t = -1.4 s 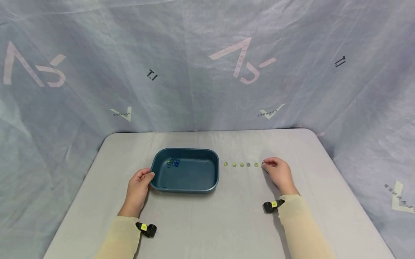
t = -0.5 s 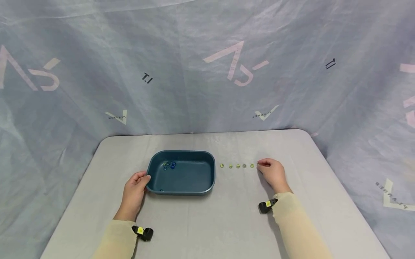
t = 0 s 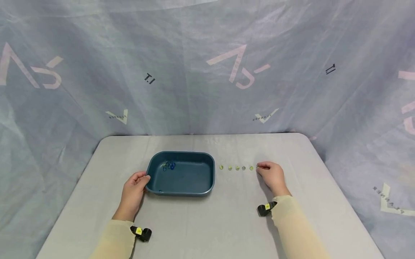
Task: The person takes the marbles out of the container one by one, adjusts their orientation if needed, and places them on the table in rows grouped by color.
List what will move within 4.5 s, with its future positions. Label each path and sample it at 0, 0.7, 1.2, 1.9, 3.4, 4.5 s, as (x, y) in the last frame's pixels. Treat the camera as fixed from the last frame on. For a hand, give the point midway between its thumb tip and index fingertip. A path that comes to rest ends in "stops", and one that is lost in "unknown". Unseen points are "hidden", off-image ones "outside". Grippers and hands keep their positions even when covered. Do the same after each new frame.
right hand: (259, 167) (259, 167) (257, 155) (210, 153) (169, 158) (162, 163)

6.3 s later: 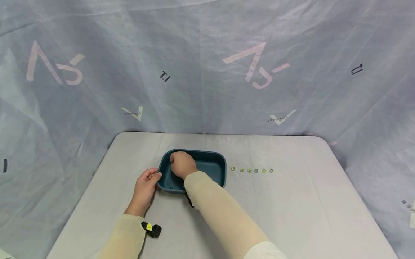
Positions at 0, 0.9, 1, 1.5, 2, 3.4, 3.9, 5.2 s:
green glass marble: (172, 163) (179, 163) (182, 163) (196, 167) (216, 170) (269, 170) (275, 170) (279, 170)
right hand: (171, 163) (180, 164) (182, 164) (196, 169) (216, 171) (270, 170) (276, 169) (281, 170)

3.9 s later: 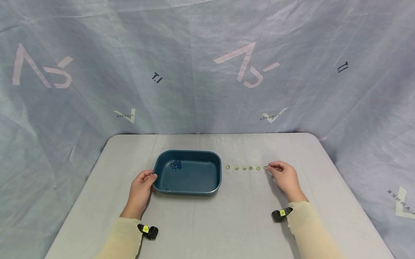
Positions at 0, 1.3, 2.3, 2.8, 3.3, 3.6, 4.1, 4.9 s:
right hand: (270, 166) (274, 167) (274, 166) (253, 160) (224, 165) (210, 168) (190, 168) (178, 161)

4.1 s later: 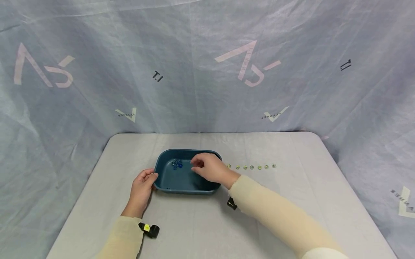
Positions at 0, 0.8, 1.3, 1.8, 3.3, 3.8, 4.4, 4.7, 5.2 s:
dark blue glass marble: (180, 165) hidden hidden (180, 165) (178, 167) (187, 166) (217, 162) (227, 163) (232, 167)
right hand: (191, 167) (179, 160) (179, 162) (180, 165) (179, 168) (188, 167) (218, 162) (228, 163) (233, 168)

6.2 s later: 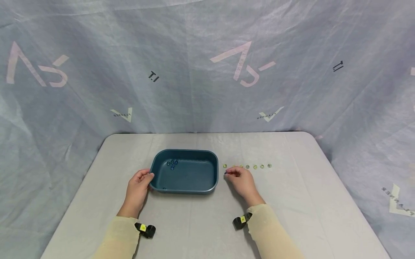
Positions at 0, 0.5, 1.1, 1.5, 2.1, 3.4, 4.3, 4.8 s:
right hand: (227, 174) (226, 176) (225, 177) (225, 176) (228, 174) (183, 161) (170, 167) (169, 167)

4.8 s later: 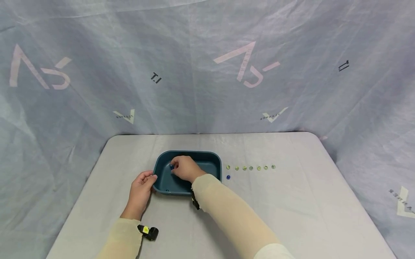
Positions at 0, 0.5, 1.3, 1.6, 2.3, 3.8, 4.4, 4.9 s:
dark blue glass marble: hidden hidden (172, 170) (170, 171) (168, 169) (228, 174) (238, 177) (238, 177)
right hand: (171, 168) (170, 171) (171, 172) (170, 172) (170, 170) (228, 176) (239, 179) (239, 179)

